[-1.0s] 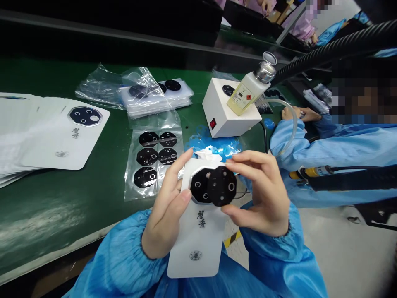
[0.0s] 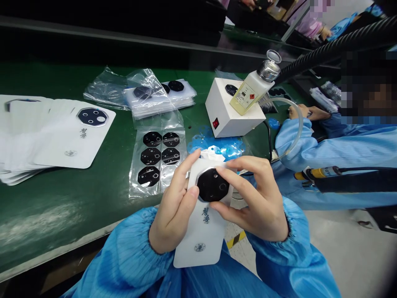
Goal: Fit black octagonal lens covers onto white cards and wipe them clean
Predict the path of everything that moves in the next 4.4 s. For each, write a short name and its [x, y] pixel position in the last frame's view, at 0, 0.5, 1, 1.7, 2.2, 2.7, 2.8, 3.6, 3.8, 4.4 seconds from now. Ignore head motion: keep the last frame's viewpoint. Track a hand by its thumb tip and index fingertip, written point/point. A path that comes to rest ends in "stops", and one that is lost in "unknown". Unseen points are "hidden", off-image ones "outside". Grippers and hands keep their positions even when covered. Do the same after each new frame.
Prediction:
white card with octagonal camera frame: [204, 215] [208, 215] [218, 222] [235, 230] [239, 236] [240, 235] [240, 234] [237, 219] [239, 215] [244, 232]
black octagonal lens cover: [213, 185] [215, 186] [227, 186] [245, 187] [248, 191] [248, 190] [247, 189] [241, 183] [248, 178] [245, 185]
left hand: [199, 185]/[198, 149] [199, 187]/[199, 152] [211, 186]/[207, 147] [230, 188]/[222, 138] [239, 199]/[226, 137] [239, 197]/[225, 136] [238, 196]/[224, 135] [234, 190]/[214, 135] [246, 199]/[234, 163] [247, 206]/[252, 213]
right hand: [212, 200]/[217, 172] [213, 202]/[221, 174] [224, 205]/[233, 172] [249, 202]/[256, 168] [250, 209]/[262, 170] [248, 211]/[263, 169] [247, 212]/[261, 169] [257, 179]/[260, 169] [267, 173]/[266, 160] [266, 196]/[261, 138]

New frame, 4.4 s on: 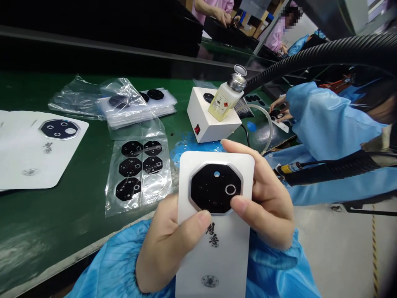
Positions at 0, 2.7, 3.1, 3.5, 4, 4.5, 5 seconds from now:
white card with octagonal camera frame: [213, 232] [100, 131] [172, 86] [176, 94] [176, 97] stops
black octagonal lens cover: [215, 188] [78, 104] [173, 75] [179, 89] [177, 92] stops
white card with octagonal camera frame: [45, 151] [45, 151] [45, 151] [45, 151] [45, 151] [46, 146] [54, 159]
left hand: [217, 208]/[224, 213] [82, 120]/[102, 129] [101, 130]/[109, 130] [107, 133]/[116, 133] [56, 128]/[72, 126] [64, 149]/[47, 135] [73, 171]/[30, 141]
right hand: [232, 196]/[225, 144] [142, 145]/[141, 160] [176, 98]/[170, 100] [181, 98]/[176, 100] [178, 100]/[173, 102] [166, 120]/[160, 123] [150, 156]/[154, 145]

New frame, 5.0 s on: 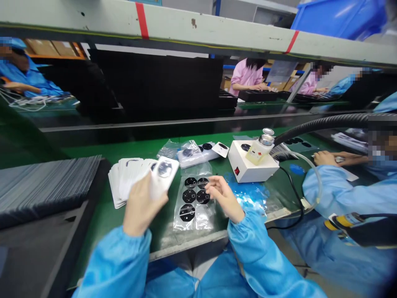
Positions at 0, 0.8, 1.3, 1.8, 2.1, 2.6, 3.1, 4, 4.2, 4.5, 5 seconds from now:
white card with octagonal camera frame: [158, 184] [221, 238] [222, 235] [220, 237] [219, 235] [218, 226] [216, 232] [214, 246] [217, 244] [215, 238] [209, 236]
blue protective film: [164, 169] [217, 209] [219, 211] [220, 218] [218, 214] [220, 218] [219, 223] [217, 218] [216, 215] [211, 219] [245, 197]
left hand: [167, 192]/[156, 174] [219, 213]/[217, 199] [221, 217]/[222, 207] [222, 224]/[227, 212] [219, 222]/[222, 208] [220, 224]/[219, 223] [222, 232]/[218, 230] [219, 228]/[215, 204] [218, 224]/[204, 186] [215, 216]/[194, 179] unknown
right hand: [207, 188]/[208, 181] [231, 212]/[224, 200] [232, 208]/[227, 202] [231, 204]/[232, 208] [228, 207]/[229, 213] [229, 207]/[229, 210] [228, 210]/[229, 216] [224, 212]/[224, 217] [222, 217]/[222, 220] [217, 227]/[216, 231] [252, 195]/[252, 200]

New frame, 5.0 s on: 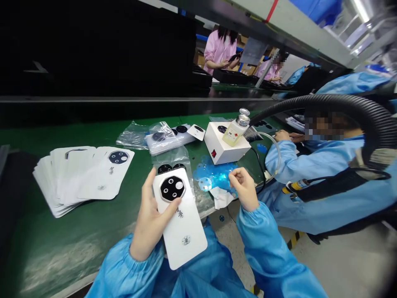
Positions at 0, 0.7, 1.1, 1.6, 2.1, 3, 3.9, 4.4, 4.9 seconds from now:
white card with octagonal camera frame: [190, 225] [182, 222] [182, 222] [196, 226] [261, 227] [214, 246] [198, 239] [199, 248] [195, 254]
small white wiping cloth: [221, 197] [221, 200] [223, 197] [251, 209] outside [250, 261] [209, 229] [220, 233] [218, 242]
right hand: [229, 176]/[229, 180] [212, 191]/[211, 190] [213, 191]/[216, 192] [233, 189]/[233, 191] [267, 271]/[259, 256] [242, 272]/[243, 264] [213, 227]/[208, 231] [217, 231]/[214, 234] [225, 242]/[221, 244]

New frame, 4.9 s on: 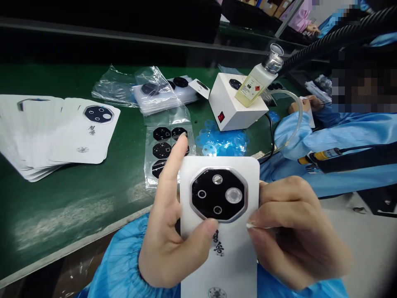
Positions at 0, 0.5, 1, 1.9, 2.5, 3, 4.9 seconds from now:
white card with octagonal camera frame: [218, 242] [218, 246] [220, 247] [221, 245] [218, 257] [200, 237] hidden
left hand: [216, 209]/[184, 136] [214, 215]/[179, 138] [217, 218]/[180, 143] [215, 222]/[184, 157] [218, 220]/[185, 151] [198, 209]/[181, 172] unknown
right hand: [254, 221]/[252, 225] [252, 220]/[253, 224] [251, 218]/[253, 223] [251, 215]/[251, 219] [253, 225]/[252, 230] [207, 152]/[207, 155] [182, 155]/[181, 141]

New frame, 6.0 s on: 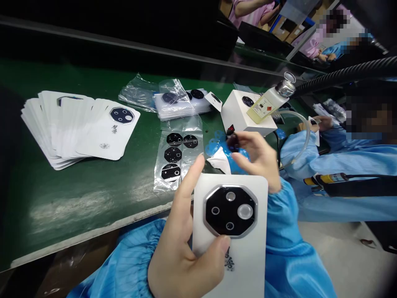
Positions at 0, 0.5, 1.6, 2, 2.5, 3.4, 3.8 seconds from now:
white card with octagonal camera frame: [230, 252] [230, 244] [225, 232] [231, 235] [237, 241] [245, 238] [249, 237]
black octagonal lens cover: [233, 142] hidden [236, 196] [248, 201] [259, 204] [275, 198] [277, 199]
left hand: [222, 225]/[202, 161] [223, 215]/[206, 156] [210, 198]/[210, 153] [211, 202]/[214, 158] [217, 203]/[221, 157] [233, 207]/[224, 148] [240, 207]/[230, 146]
right hand: [230, 154]/[233, 136] [259, 222]/[269, 173] [237, 211]/[236, 183] [242, 220]/[244, 189] [248, 220]/[247, 186] [255, 215]/[257, 182] [258, 218]/[260, 182]

